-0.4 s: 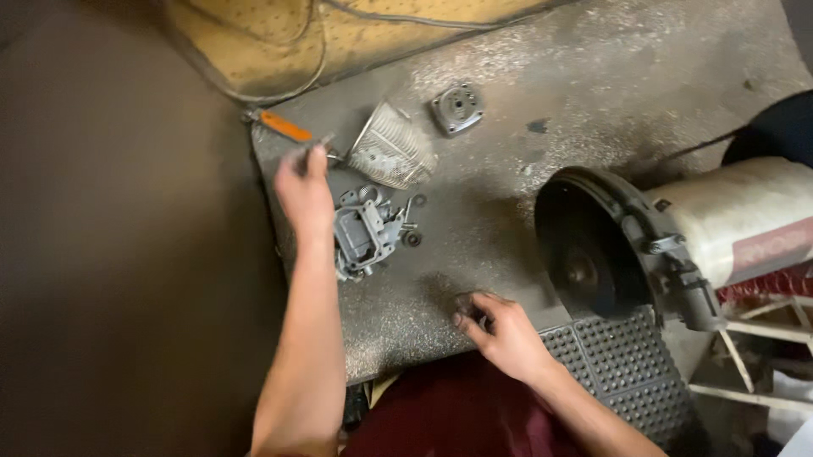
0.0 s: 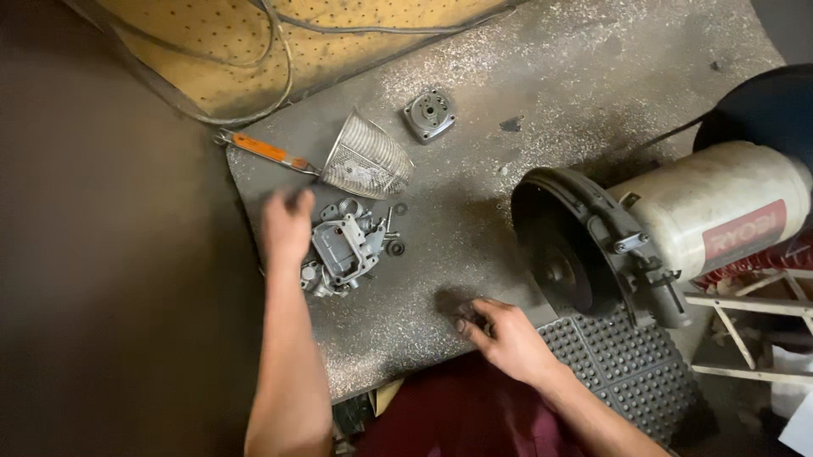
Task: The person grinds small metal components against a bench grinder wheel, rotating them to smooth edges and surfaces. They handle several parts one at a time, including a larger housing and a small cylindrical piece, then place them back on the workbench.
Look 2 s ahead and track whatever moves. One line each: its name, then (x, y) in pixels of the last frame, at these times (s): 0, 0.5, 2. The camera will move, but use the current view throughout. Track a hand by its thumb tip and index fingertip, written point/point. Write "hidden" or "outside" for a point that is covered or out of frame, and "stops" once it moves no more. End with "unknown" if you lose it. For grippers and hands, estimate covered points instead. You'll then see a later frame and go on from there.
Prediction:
large gray metal housing: (342, 249) (346, 249) (505, 382)
left hand: (308, 192)/(290, 193) (336, 240)/(320, 235) (467, 383)/(489, 342)
right hand: (457, 324)/(474, 330) (439, 335)/(441, 335) (551, 429)/(535, 345)

